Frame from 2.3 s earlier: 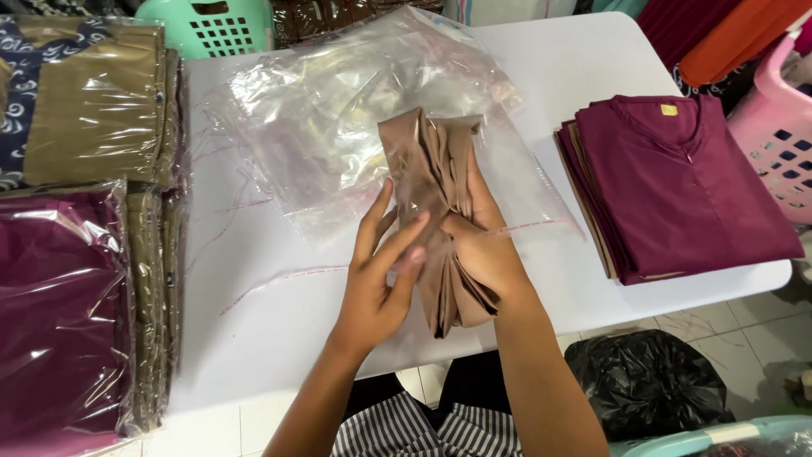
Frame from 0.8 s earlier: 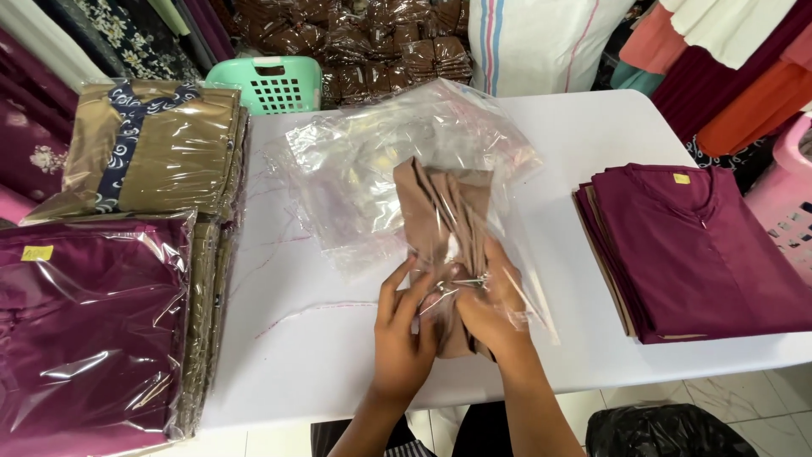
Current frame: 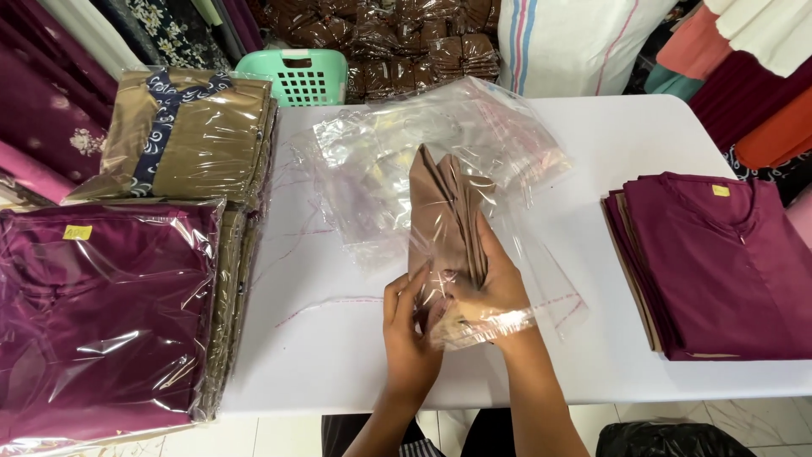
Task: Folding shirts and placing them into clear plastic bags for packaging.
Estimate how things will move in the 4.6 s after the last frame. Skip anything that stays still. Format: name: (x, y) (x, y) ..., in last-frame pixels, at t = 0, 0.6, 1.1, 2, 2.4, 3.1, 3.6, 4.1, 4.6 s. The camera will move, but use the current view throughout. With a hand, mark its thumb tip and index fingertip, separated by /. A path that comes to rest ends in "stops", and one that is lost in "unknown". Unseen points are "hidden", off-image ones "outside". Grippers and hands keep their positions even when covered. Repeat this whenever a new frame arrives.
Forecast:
folded brown shirt: (449, 235) (451, 228) (453, 229) (449, 253) (446, 251) (448, 254) (438, 252) stops
clear plastic bag: (476, 254) (468, 253) (465, 261) (471, 274) (454, 275) (457, 274) (442, 261) (442, 258) (443, 270)
left hand: (440, 305)/(426, 268) (433, 317)/(402, 281) (435, 327)/(460, 299) (429, 332)/(434, 323) (431, 335)/(436, 325) (413, 370)/(402, 309) (397, 190)/(373, 183) (385, 183)/(383, 178) (372, 181)/(375, 176)
right hand: (445, 281)/(473, 210) (471, 262)/(466, 203) (468, 243)/(476, 208) (488, 265)/(489, 240) (447, 255)/(455, 225) (411, 273)/(407, 238) (408, 262)/(450, 202) (392, 218)/(399, 197) (390, 237)/(385, 203)

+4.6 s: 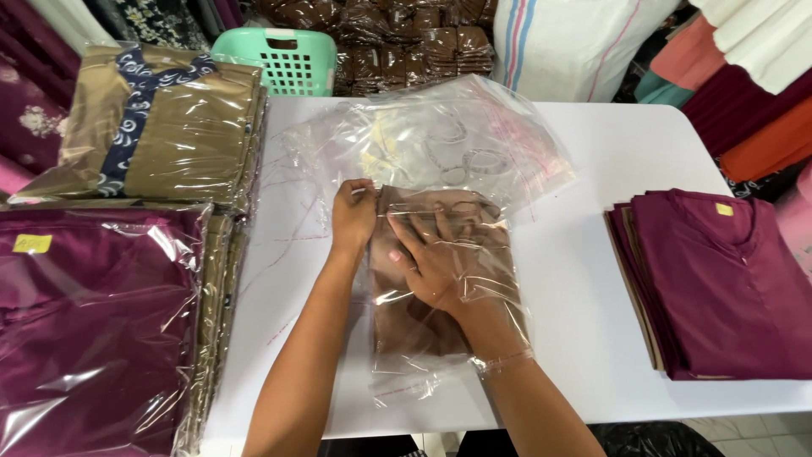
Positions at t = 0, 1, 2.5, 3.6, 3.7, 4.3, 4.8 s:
folded brown shirt: (440, 269) (447, 272) (460, 266) (462, 268) (462, 266) stops
clear plastic bag: (444, 289) (453, 294) (464, 280) (467, 284) (467, 282) stops
left hand: (370, 190)/(372, 183) (375, 191)/(366, 181) (385, 197)/(372, 184) (390, 195)/(379, 180) (390, 196)/(379, 180) (388, 196)/(378, 182) (376, 191)/(364, 182)
right hand: (391, 255)/(386, 218) (413, 266)/(444, 229) (428, 234)/(474, 184) (442, 221)/(477, 196) (444, 228)/(478, 198) (449, 229)/(472, 193) (434, 310)/(458, 260)

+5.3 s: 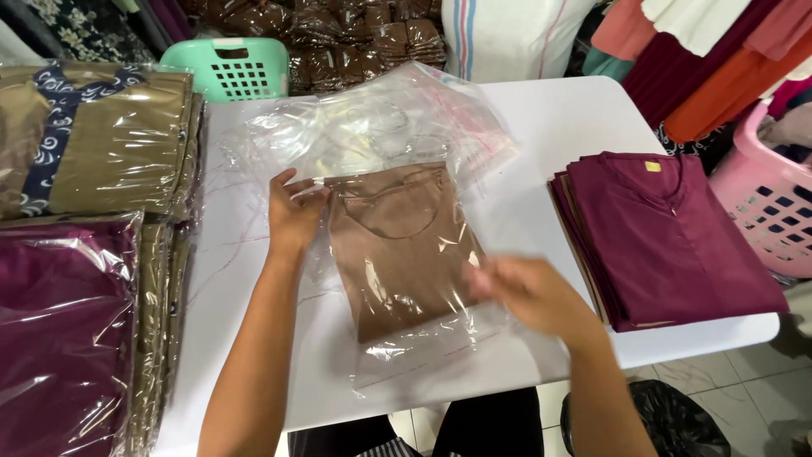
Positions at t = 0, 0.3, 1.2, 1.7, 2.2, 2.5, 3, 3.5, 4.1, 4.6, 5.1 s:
left hand: (326, 191)/(292, 173) (313, 189)/(283, 177) (380, 216)/(360, 180) (400, 239)/(380, 197) (386, 231)/(373, 196) (328, 206)/(311, 191) (335, 201)/(308, 196) (325, 199)/(322, 189) (329, 192)/(325, 182) (344, 192)/(342, 187) (347, 194)/(344, 188)
right hand: (476, 288)/(472, 295) (454, 265)/(464, 240) (462, 267)/(472, 238) (468, 255)/(469, 231) (456, 267)/(447, 245) (457, 212)/(470, 194) (468, 207)/(466, 195) (463, 205)/(464, 189) (462, 199)/(466, 186) (464, 186)/(462, 183) (470, 185)/(471, 188)

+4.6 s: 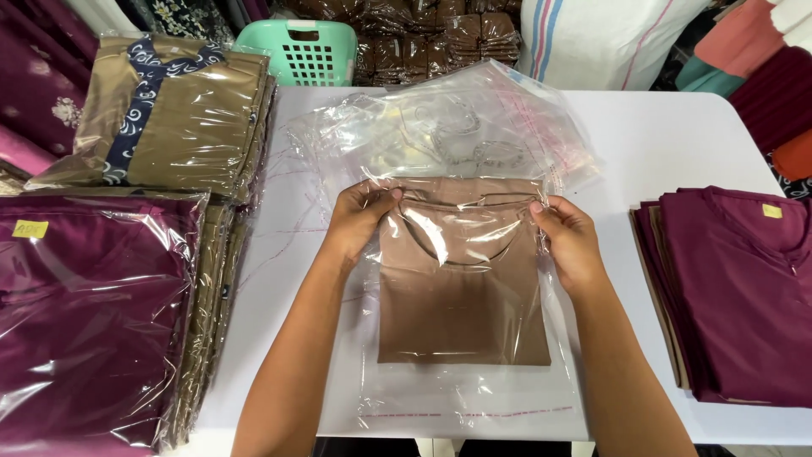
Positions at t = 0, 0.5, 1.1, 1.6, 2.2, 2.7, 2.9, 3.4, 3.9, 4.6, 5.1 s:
folded brown shirt: (464, 270) (465, 272) (461, 270) (460, 267) (460, 267) (460, 267) (460, 267) (460, 267) (460, 270) (459, 273) (495, 276)
clear plastic bag: (467, 301) (466, 303) (464, 299) (462, 297) (462, 297) (462, 297) (462, 297) (462, 297) (463, 298) (463, 294) (502, 246)
left hand: (402, 195)/(400, 189) (405, 198)/(402, 191) (399, 191)/(359, 160) (459, 249)/(449, 206) (460, 249)/(451, 207) (459, 249)/(451, 207) (460, 248)/(451, 206) (459, 243)/(448, 199) (405, 227)/(415, 219) (389, 335)/(399, 329) (360, 204)/(374, 207)
right hand: (533, 205)/(530, 200) (540, 204)/(539, 207) (533, 213)/(540, 190) (471, 247)/(469, 211) (470, 249)/(470, 212) (470, 251)/(470, 210) (469, 250)/(469, 210) (531, 227)/(526, 204) (567, 315)/(541, 305) (561, 280)/(552, 285) (672, 203)/(652, 229)

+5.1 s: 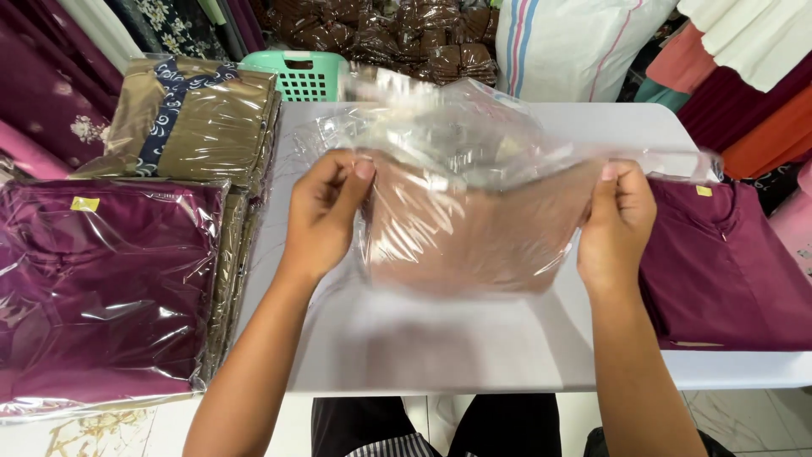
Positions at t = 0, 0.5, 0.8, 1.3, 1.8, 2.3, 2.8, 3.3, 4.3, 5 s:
folded brown shirt: (472, 231) (461, 247) (470, 257) (440, 277) (439, 289) (441, 292) (446, 285) (446, 283) (442, 285) (437, 286)
clear plastic bag: (476, 203) (461, 216) (474, 228) (444, 256) (441, 271) (443, 274) (448, 267) stops
thin adhesive liner strip: hidden hidden hidden hidden hidden hidden (464, 177) (462, 176) (458, 154) (433, 157)
left hand: (364, 170)/(375, 173) (371, 184)/(372, 172) (374, 207)/(369, 196) (388, 194)/(388, 191) (387, 204)/(387, 203) (394, 199)/(373, 179) (519, 182)/(520, 181) (509, 182)/(509, 184) (457, 143)/(465, 144) (427, 144)/(431, 145)
right hand: (609, 173)/(595, 193) (555, 194)/(553, 190) (571, 212)/(575, 194) (534, 193)/(527, 199) (516, 186)/(513, 185) (518, 190)/(518, 186) (519, 192)/(516, 181) (519, 191)/(514, 183) (524, 187)/(518, 183) (527, 186)/(522, 185)

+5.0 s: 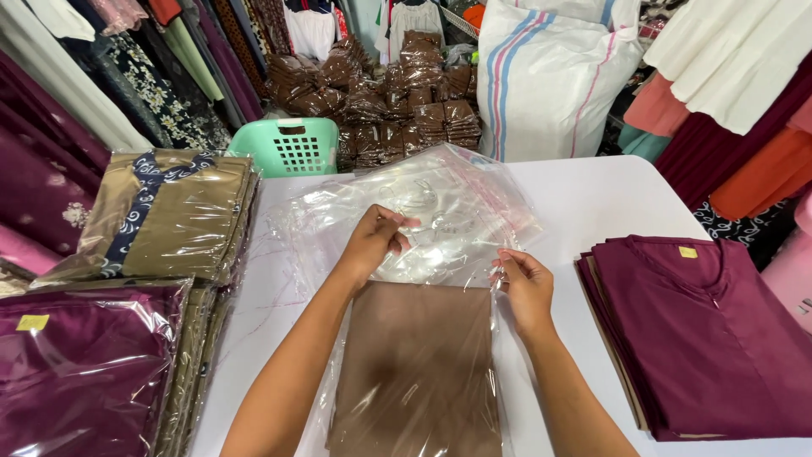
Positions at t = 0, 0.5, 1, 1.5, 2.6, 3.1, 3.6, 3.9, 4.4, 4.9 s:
clear plastic bag: (419, 349) (422, 345) (423, 344) (421, 348) (420, 361) (417, 369) stops
thin adhesive liner strip: (403, 232) (368, 238) (293, 245) (283, 293) hidden hidden hidden hidden hidden hidden
left hand: (396, 220)/(400, 221) (366, 234)/(368, 231) (275, 228)/(271, 233) (280, 283)/(237, 236) (354, 273)/(355, 268) (334, 279)/(339, 272) (338, 261)/(344, 277) (337, 284)/(341, 277) (336, 301)/(335, 282) (342, 305)/(335, 285)
right hand: (503, 255)/(499, 253) (504, 258)/(501, 255) (507, 258)/(503, 258) (496, 278)/(509, 270) (496, 289)/(502, 279) (492, 277)/(490, 268) (488, 273)/(486, 275) (492, 287)/(488, 276) (493, 304)/(488, 278) (485, 308)/(489, 282)

